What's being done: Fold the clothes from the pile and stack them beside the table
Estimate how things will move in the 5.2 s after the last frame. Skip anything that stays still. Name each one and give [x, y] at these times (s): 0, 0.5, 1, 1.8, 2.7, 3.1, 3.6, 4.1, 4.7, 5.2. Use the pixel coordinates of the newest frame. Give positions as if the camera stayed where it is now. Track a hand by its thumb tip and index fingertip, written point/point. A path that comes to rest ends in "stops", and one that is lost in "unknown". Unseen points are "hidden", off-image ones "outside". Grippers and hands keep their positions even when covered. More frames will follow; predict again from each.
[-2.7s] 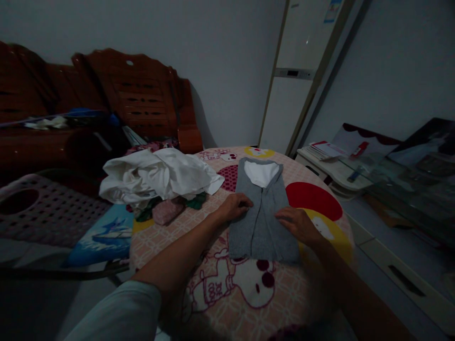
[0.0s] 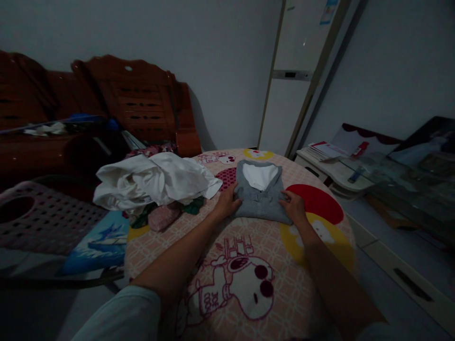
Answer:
gray top with white collar: [261, 194] [261, 194] [256, 221] [256, 221] [259, 208] [258, 207] [256, 207] [255, 208] [258, 210] [260, 210]
left hand: [240, 200]/[237, 183] [239, 204]/[236, 189] [230, 233]/[240, 216] [234, 222]/[240, 214] [254, 206]/[258, 196] [255, 210]/[256, 195] [250, 205]/[247, 191] [242, 186]/[236, 176] [244, 178]/[249, 174] [254, 186]/[256, 184]
right hand: [279, 200]/[279, 192] [280, 209]/[279, 198] [282, 244]/[274, 224] [281, 233]/[288, 231] [269, 202]/[266, 197] [262, 207]/[260, 197] [262, 207]/[263, 197] [269, 194]/[269, 188] [281, 183]/[276, 178] [280, 184]/[277, 182]

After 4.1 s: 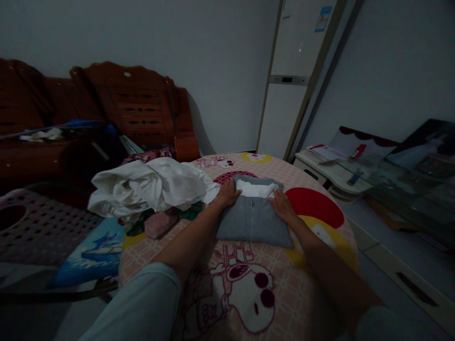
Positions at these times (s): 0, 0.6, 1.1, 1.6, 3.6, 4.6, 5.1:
left hand: [241, 190]/[235, 180] [243, 182]/[248, 178] [253, 189]/[255, 187] [246, 188]/[246, 189] [240, 185]/[234, 177] [235, 207]/[236, 210] [251, 215]/[255, 202]
right hand: [269, 198]/[269, 191] [281, 187]/[275, 182] [280, 188]/[276, 185] [275, 185]/[272, 184] [277, 185]/[277, 183] [289, 215]/[281, 217] [261, 212]/[255, 203]

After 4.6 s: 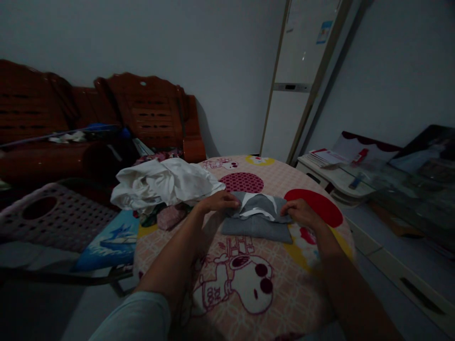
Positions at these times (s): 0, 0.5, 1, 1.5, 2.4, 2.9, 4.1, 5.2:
left hand: [238, 204]/[239, 207] [253, 212]/[257, 201] [249, 223]/[258, 205] [246, 217]/[249, 215] [247, 216]/[249, 215] [248, 207]/[249, 209] [250, 209]/[251, 211] [233, 195]/[230, 197]
right hand: [289, 213]/[281, 215] [262, 210]/[257, 202] [264, 212]/[262, 210] [266, 216]/[261, 215] [269, 217]/[264, 216] [269, 212]/[266, 214] [268, 212]/[269, 219] [284, 201]/[285, 200]

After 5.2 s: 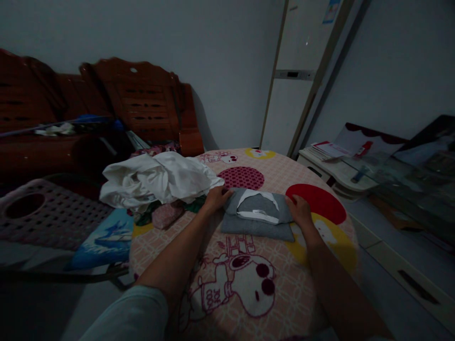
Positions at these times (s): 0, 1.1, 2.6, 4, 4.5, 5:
gray top with white collar: [258, 213] [266, 201] hidden [308, 192] stops
left hand: [232, 190]/[229, 192] [243, 194]/[236, 183] [243, 200]/[244, 196] stops

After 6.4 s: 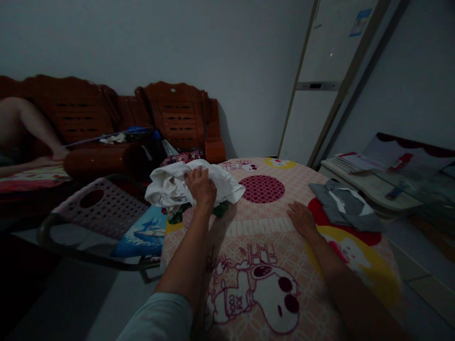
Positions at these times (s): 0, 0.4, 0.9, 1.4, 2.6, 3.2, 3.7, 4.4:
white T-shirt with black print: [186, 183] [189, 179] [192, 179] [209, 178] [273, 201] [268, 202] [270, 208] [272, 209]
left hand: [210, 180]/[210, 170] [196, 177]/[189, 165] [190, 176]/[187, 164] [252, 188]/[259, 183] [263, 211]/[264, 203] [249, 184]/[246, 189] [243, 186]/[242, 182] [252, 193]/[257, 192]
right hand: [289, 210]/[287, 205] [289, 211]/[288, 205] [289, 211]/[287, 205] [287, 211]/[286, 204] [308, 205]/[306, 202] [305, 204]/[303, 203] [302, 204]/[300, 203] [300, 205]/[297, 204]

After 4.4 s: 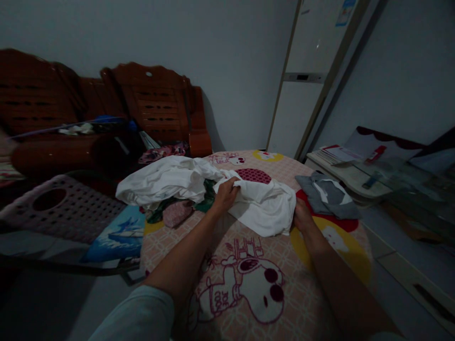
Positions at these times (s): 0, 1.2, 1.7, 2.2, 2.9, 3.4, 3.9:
white T-shirt with black print: [258, 203] [271, 200] [263, 198] [277, 251] [259, 236] [259, 228] [259, 225]
left hand: [238, 188]/[243, 186] [243, 205]/[247, 198] [244, 193]/[247, 191] [244, 221]/[250, 214] [224, 195]/[230, 187] [222, 175]/[224, 176] [235, 179]/[234, 165]
right hand: [285, 197]/[282, 197] [298, 195]/[299, 191] [279, 206]/[278, 197] [297, 202]/[295, 199] [289, 200]/[293, 194] [300, 175]/[301, 172] unknown

